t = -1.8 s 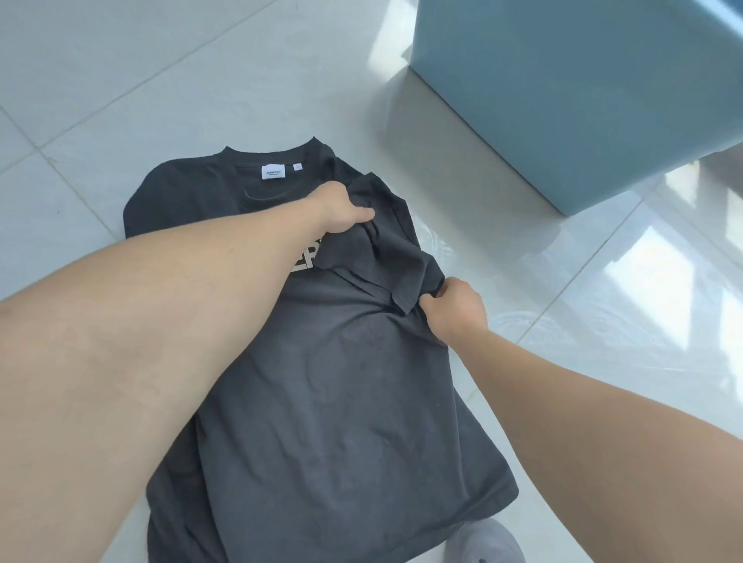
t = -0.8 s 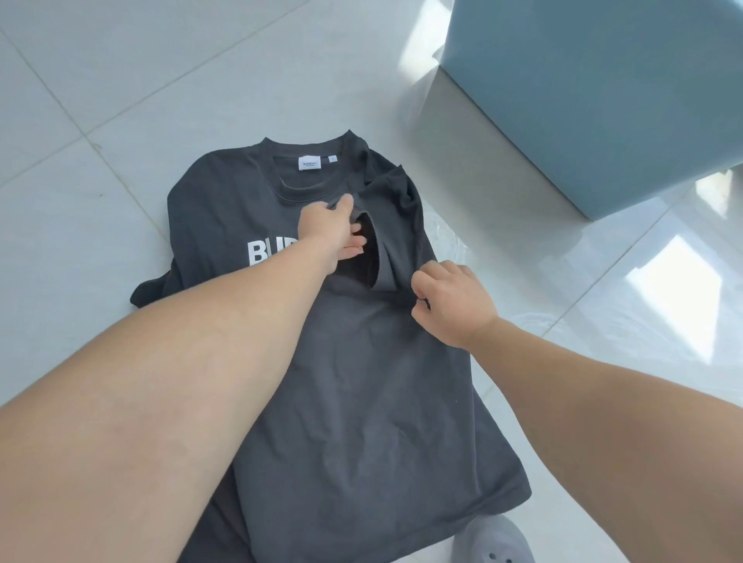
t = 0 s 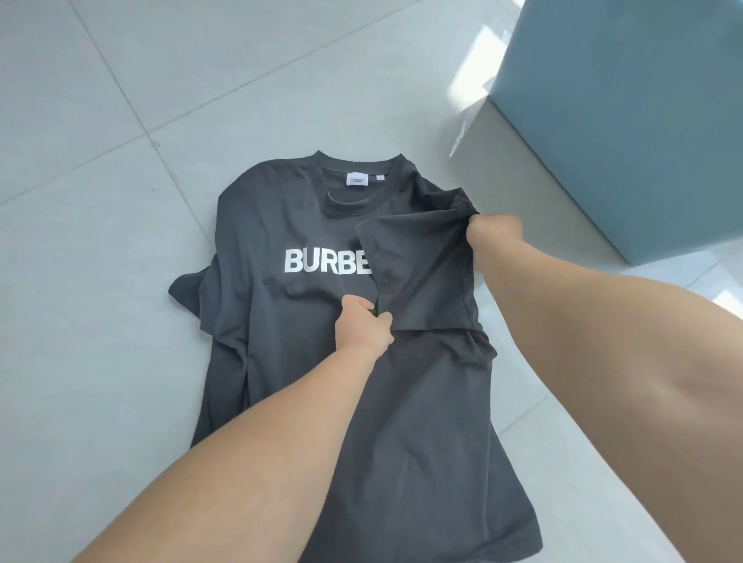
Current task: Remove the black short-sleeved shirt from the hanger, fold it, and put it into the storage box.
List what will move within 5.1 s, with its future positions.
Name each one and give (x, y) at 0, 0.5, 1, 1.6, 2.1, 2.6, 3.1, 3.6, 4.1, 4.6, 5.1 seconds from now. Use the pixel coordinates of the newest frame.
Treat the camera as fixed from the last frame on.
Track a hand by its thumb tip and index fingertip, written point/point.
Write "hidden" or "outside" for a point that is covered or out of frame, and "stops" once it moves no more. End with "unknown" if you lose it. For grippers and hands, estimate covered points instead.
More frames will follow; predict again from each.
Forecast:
black short-sleeved T-shirt: (371, 366) (358, 366) (342, 358) (317, 369) (336, 367) (341, 365) (339, 368) (342, 364) (356, 360) (353, 363) (352, 342)
left hand: (382, 316)/(370, 308) (310, 302)/(310, 302) (225, 303)/(196, 320) (144, 296)/(140, 285) (231, 343)/(244, 337) (253, 347)/(258, 332) (228, 345)/(232, 312) (234, 344)/(244, 325) (220, 378)/(191, 393) (248, 486)/(227, 483) (299, 469)/(285, 458)
right hand: (475, 223)/(475, 230) (411, 217)/(412, 220) (216, 266)/(203, 263) (168, 241)/(157, 250) (168, 299)/(218, 266) (214, 247)/(227, 245) (247, 240)/(248, 243) (287, 248)/(290, 240) (368, 252)/(371, 252) (491, 441)/(498, 444) (442, 449)/(449, 436)

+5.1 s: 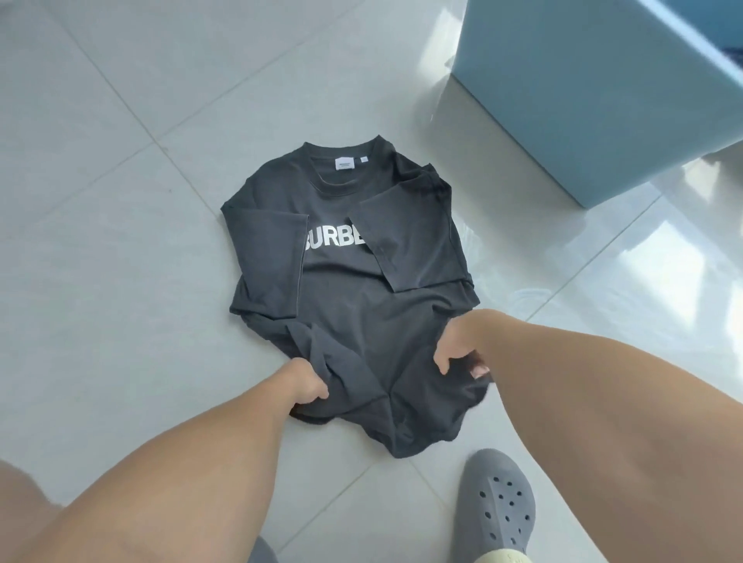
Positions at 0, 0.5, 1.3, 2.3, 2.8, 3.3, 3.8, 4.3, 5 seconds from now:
black short-sleeved T-shirt: (358, 296) (339, 231) (333, 232) (331, 250) (333, 249) (334, 246) (389, 228) (396, 229) (399, 247)
left hand: (328, 397)/(316, 393) (200, 208)/(224, 218) (226, 285)/(222, 286) (227, 293)/(217, 325) (235, 294)/(229, 302) (234, 271)/(227, 279) (433, 255)/(429, 227) (383, 283)/(382, 272) (385, 336)/(396, 306)
right hand: (438, 364)/(444, 358) (454, 175)/(439, 190) (471, 250)/(468, 242) (425, 247)/(452, 269) (403, 242)/(412, 232) (354, 222)/(354, 236) (420, 204)/(419, 228) (461, 242)/(457, 242) (430, 273)/(446, 278)

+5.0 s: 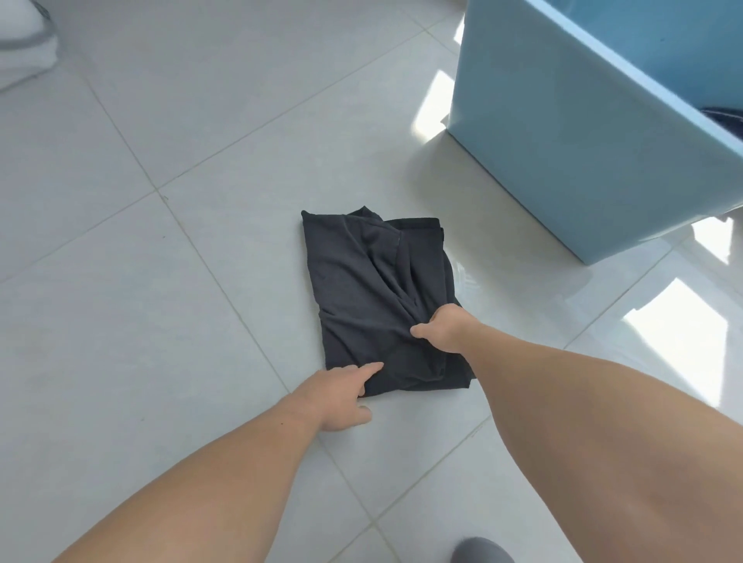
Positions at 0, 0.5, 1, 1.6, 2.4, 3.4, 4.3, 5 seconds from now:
black short-sleeved T-shirt: (385, 302) (390, 302) (392, 296) (399, 301) (411, 312) (417, 312) (413, 301) (407, 308)
left hand: (363, 401)/(380, 365) (379, 235)/(398, 235) (418, 223)/(413, 223) (448, 214)/(429, 214) (439, 230)/(438, 227) (451, 269)/(427, 238) (447, 393)/(459, 353) (422, 385)/(431, 361)
right hand: (417, 331)/(434, 337) (430, 319)/(440, 328) (434, 333)/(445, 332) (440, 349)/(446, 373) (486, 357)/(496, 381) (478, 298)/(478, 316) (459, 263)/(464, 278) (432, 226)/(443, 223)

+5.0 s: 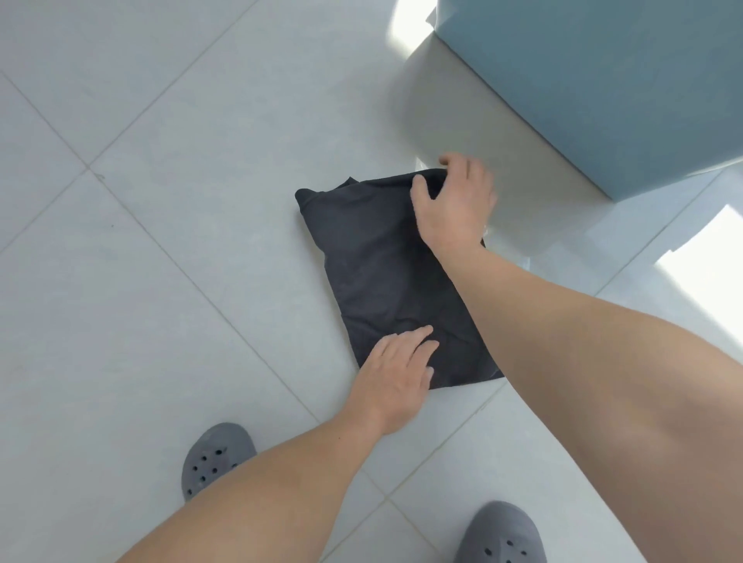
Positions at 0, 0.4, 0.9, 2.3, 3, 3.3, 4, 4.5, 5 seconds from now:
black short-sleeved T-shirt: (401, 281) (401, 281) (401, 281) (399, 275) hidden hidden outside outside outside
left hand: (424, 368)/(432, 339) (428, 374)/(418, 323) (402, 271)/(367, 228) (354, 244)/(338, 253) unknown
right hand: (422, 179)/(437, 171) (342, 244)/(360, 187) (422, 232)/(435, 198) (448, 220)/(443, 235) unknown

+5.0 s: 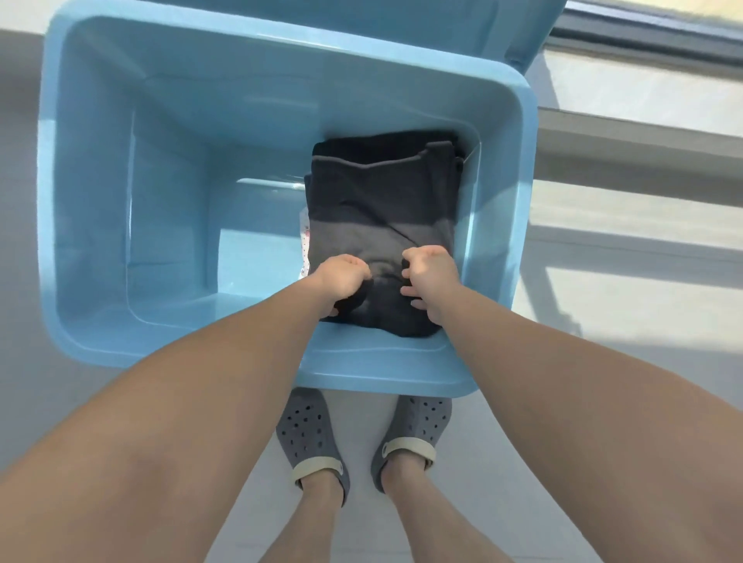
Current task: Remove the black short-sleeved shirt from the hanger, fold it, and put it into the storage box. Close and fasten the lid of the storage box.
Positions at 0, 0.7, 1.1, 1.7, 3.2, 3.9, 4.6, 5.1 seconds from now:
blue plastic storage box lid: (348, 21) (348, 21) (348, 21) (348, 21) outside (296, 97) (295, 202) (285, 208)
left hand: (369, 275)/(372, 277) (363, 176)/(350, 165) (359, 255)/(364, 261) (359, 265)/(340, 256) outside (179, 233)/(230, 268) (233, 373)/(259, 391) (196, 291)/(187, 312)
right hand: (405, 258)/(406, 263) (419, 170)/(436, 157) (422, 262)/(415, 281) (419, 216)/(432, 203) outside (442, 275)/(407, 311) (367, 371)/(354, 394) (484, 262)/(497, 271)

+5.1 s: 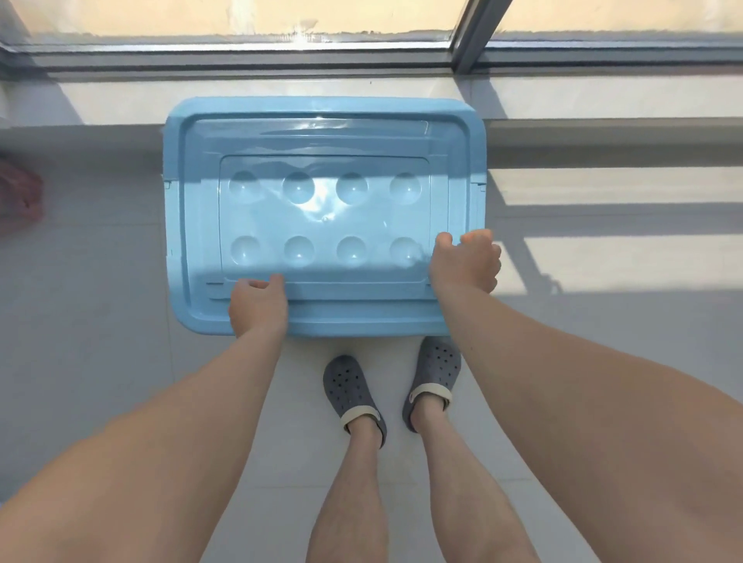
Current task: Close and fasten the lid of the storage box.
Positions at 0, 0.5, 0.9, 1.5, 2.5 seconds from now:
left hand: (276, 278)/(271, 292) (409, 245)/(405, 239) (433, 249)/(409, 242) (426, 249)/(408, 242) (169, 209)/(188, 238)
right hand: (450, 237)/(462, 242) (477, 233)/(489, 249) (474, 229)/(473, 245) (464, 237)/(476, 229) (186, 231)/(201, 233)

